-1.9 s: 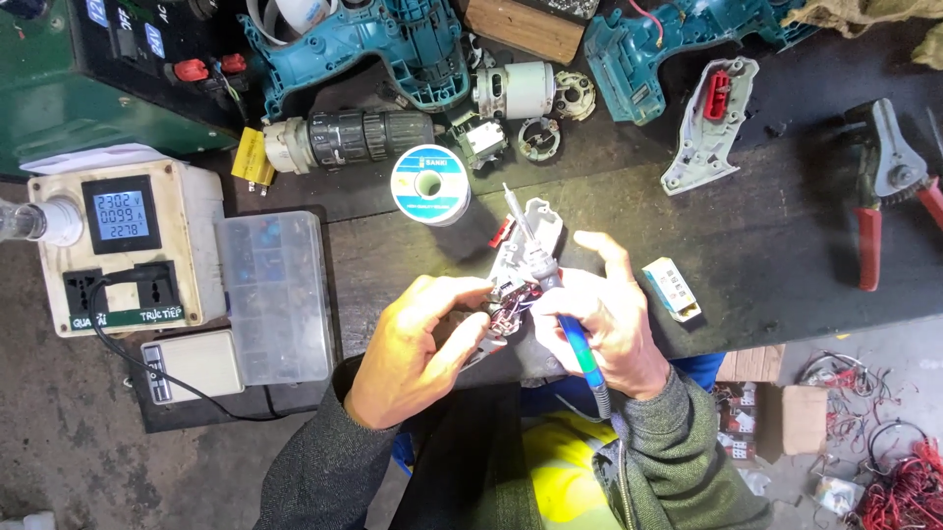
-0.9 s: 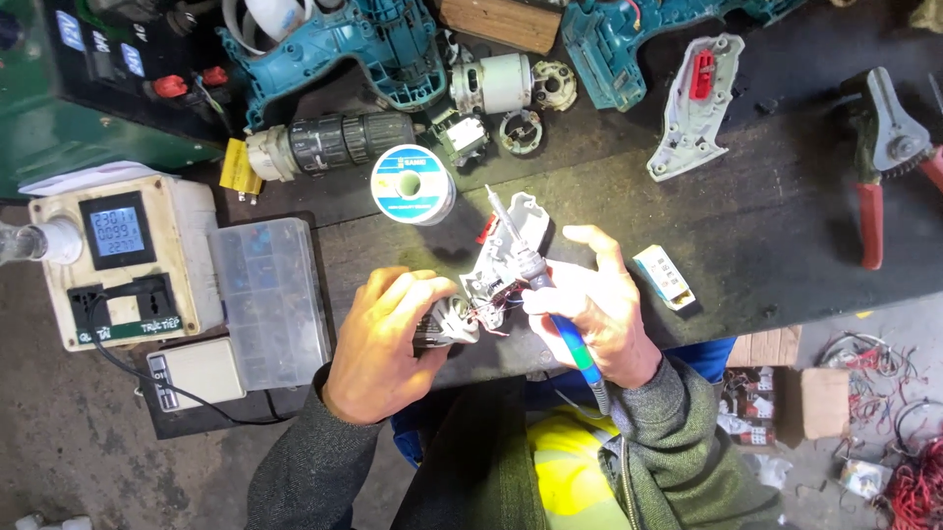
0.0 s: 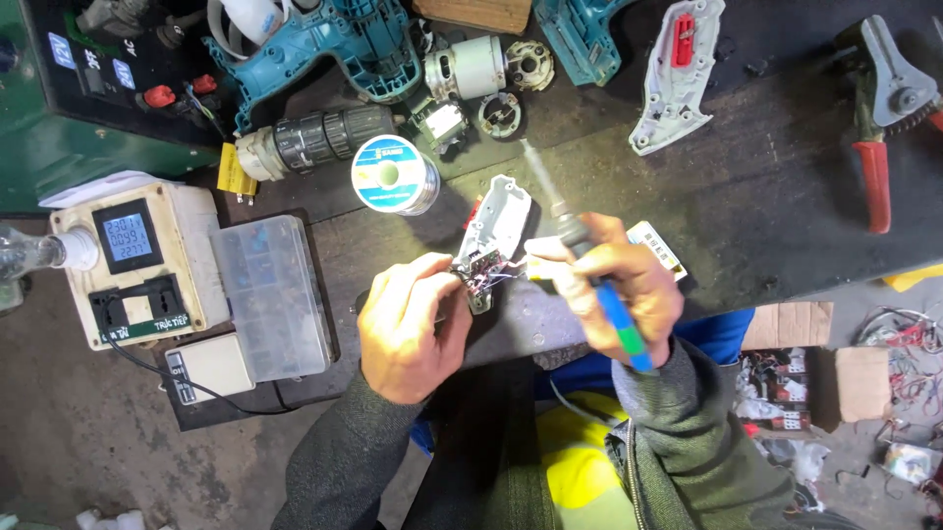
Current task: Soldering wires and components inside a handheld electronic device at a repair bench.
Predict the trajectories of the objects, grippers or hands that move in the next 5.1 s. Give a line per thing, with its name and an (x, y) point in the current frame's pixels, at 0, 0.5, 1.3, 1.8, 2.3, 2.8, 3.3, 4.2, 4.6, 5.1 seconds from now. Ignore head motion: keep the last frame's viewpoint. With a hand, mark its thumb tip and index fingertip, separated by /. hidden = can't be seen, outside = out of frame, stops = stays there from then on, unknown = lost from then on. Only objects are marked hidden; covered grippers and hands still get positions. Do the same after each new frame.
blue soldering iron: (595, 274) (584, 277) (518, 314) (496, 291) (498, 295) (496, 288) (514, 294) (506, 289) stops
opened white electric screwdriver with circuit board: (480, 265) (489, 262) (467, 276) (454, 281) (458, 280) (462, 278) (467, 277) (457, 283) stops
left hand: (460, 286)/(458, 280) (478, 267)/(477, 241) (448, 279)/(450, 273) (453, 308)/(449, 303) (450, 297)/(445, 303) (457, 288)/(453, 285) (455, 289)/(447, 284) (435, 307)/(427, 295) (459, 327)/(458, 327) (423, 288)/(427, 285)
right hand: (561, 285)/(575, 281) (547, 269)/(558, 283) (498, 310)/(489, 308) (475, 287)/(469, 289) (479, 289)/(477, 288) (478, 289)/(475, 283) (490, 300)/(485, 294) (485, 297)/(481, 286) stops

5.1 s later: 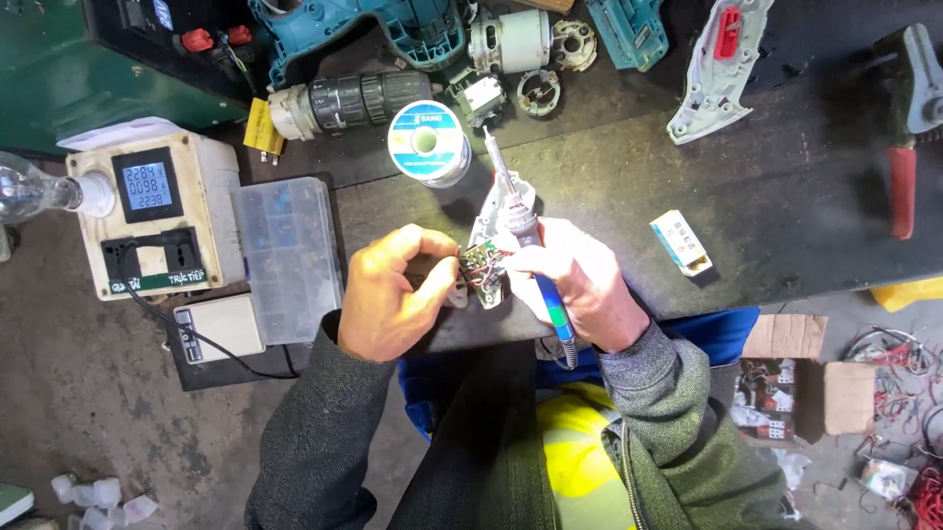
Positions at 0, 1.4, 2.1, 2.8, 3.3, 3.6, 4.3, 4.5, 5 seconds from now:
blue soldering iron: (536, 265) (500, 302) (572, 304) (705, 339) (658, 332) (640, 314) (629, 310) (612, 304) (581, 292)
left hand: (451, 259)/(455, 256) (465, 272)/(465, 270) (461, 277)/(461, 274) (475, 279)/(468, 272) (471, 273)/(463, 277) (473, 272)/(462, 278) (481, 266)/(463, 275) (480, 268)/(463, 275) (464, 273)/(460, 276)
right hand: (511, 267)/(514, 256) (486, 273)/(481, 283) (532, 284)/(543, 300) (685, 351)/(720, 326) (607, 312)/(619, 297) (587, 301)/(598, 289) (569, 305)/(593, 291) (559, 302)/(584, 282) (526, 297)/(542, 276)

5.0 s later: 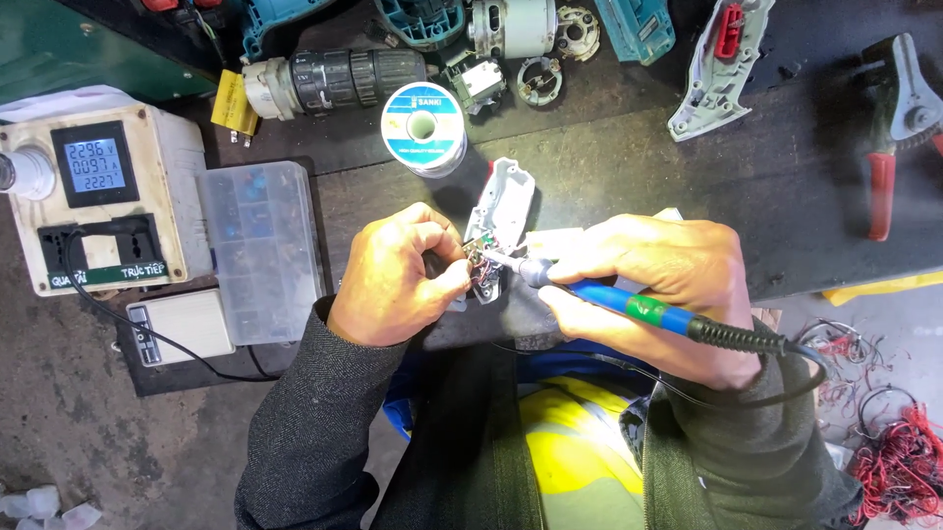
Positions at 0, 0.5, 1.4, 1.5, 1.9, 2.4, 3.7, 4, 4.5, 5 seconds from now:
blue soldering iron: (597, 293) (587, 289) (586, 292) (592, 293) (596, 297) (594, 297) (586, 243) (584, 239) (584, 238) (638, 229)
right hand: (538, 298)/(556, 276) (523, 292)/(534, 272) (527, 292)/(544, 273) (532, 292)/(552, 275) (535, 297)/(551, 277) (531, 297)/(551, 278) (535, 270)/(546, 249) (540, 269)/(545, 243) (543, 266)/(544, 243) (569, 252)/(585, 227)

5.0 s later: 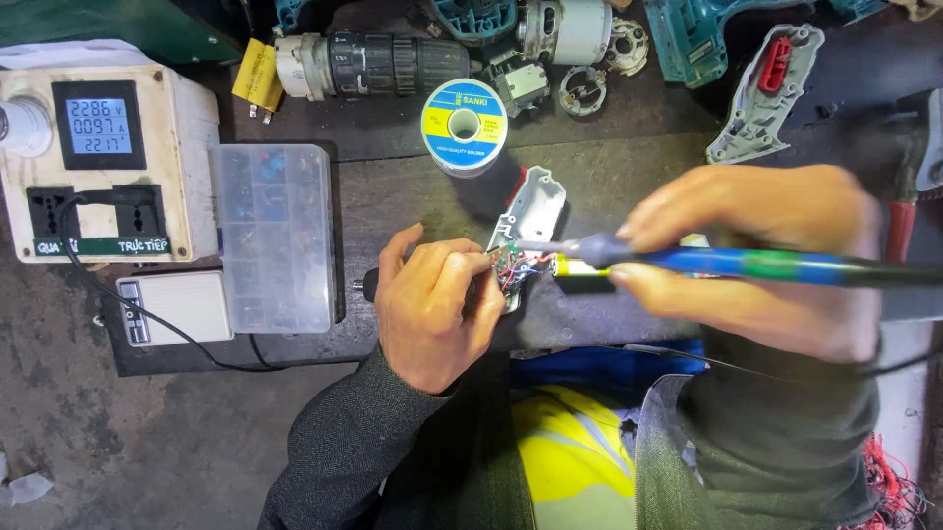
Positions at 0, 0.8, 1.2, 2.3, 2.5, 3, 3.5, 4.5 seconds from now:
blue soldering iron: (693, 261) (717, 269) (702, 275) (660, 292) stops
left hand: (484, 268)/(485, 268) (527, 295)/(508, 269) (516, 291)/(511, 270) (490, 269)/(488, 277) (493, 269)/(491, 277) (491, 267)/(490, 273) stops
right hand: (613, 275)/(636, 252) (642, 270)/(681, 240) (631, 272)/(667, 250) (598, 300)/(626, 282) (596, 301)/(623, 283) stops

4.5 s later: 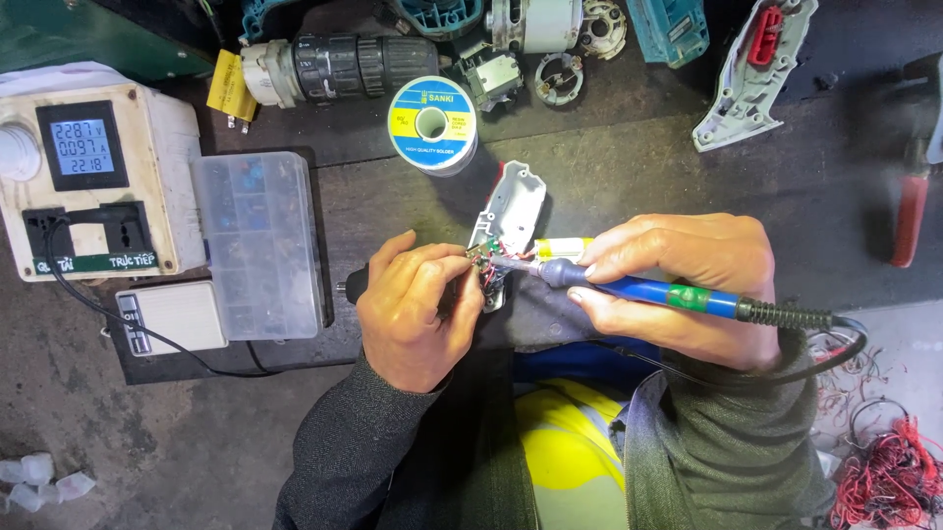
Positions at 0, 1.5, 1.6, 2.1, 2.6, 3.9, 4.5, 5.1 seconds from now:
blue soldering iron: (626, 287) (622, 298) (622, 298) (626, 300) (588, 372) (579, 374) stops
right hand: (567, 299)/(587, 282) (568, 313)/(583, 291) (570, 311)/(584, 293) (568, 309)/(588, 293) (548, 352)/(573, 349) (538, 352)/(568, 354) stops

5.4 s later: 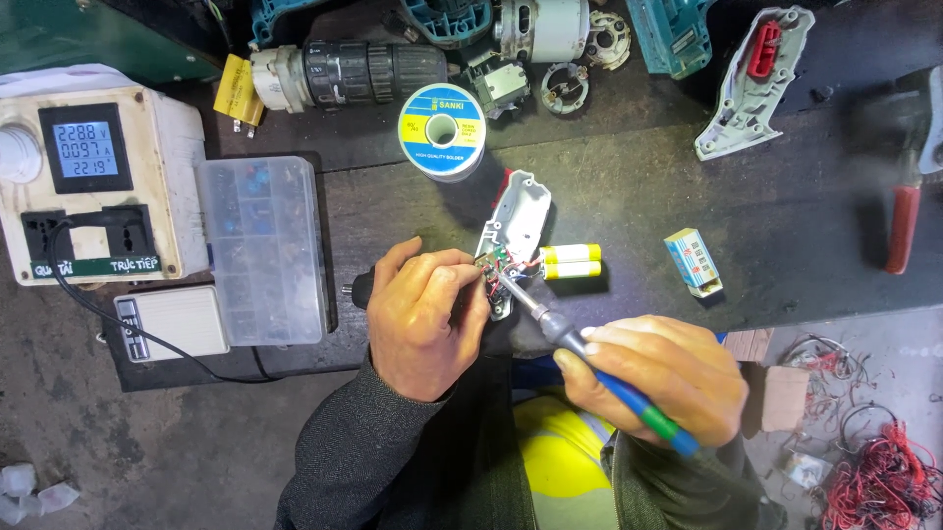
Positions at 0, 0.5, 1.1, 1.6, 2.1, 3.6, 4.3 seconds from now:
blue soldering iron: (604, 374) (613, 359) (609, 357) (608, 355) (610, 358) (609, 355) (616, 352)
right hand: (562, 361)/(592, 352) (568, 350)/(599, 328) (571, 356)/(586, 343) (572, 360)/(588, 343) (579, 370)/(586, 348) (571, 356)/(583, 342) (577, 355)/(595, 342)

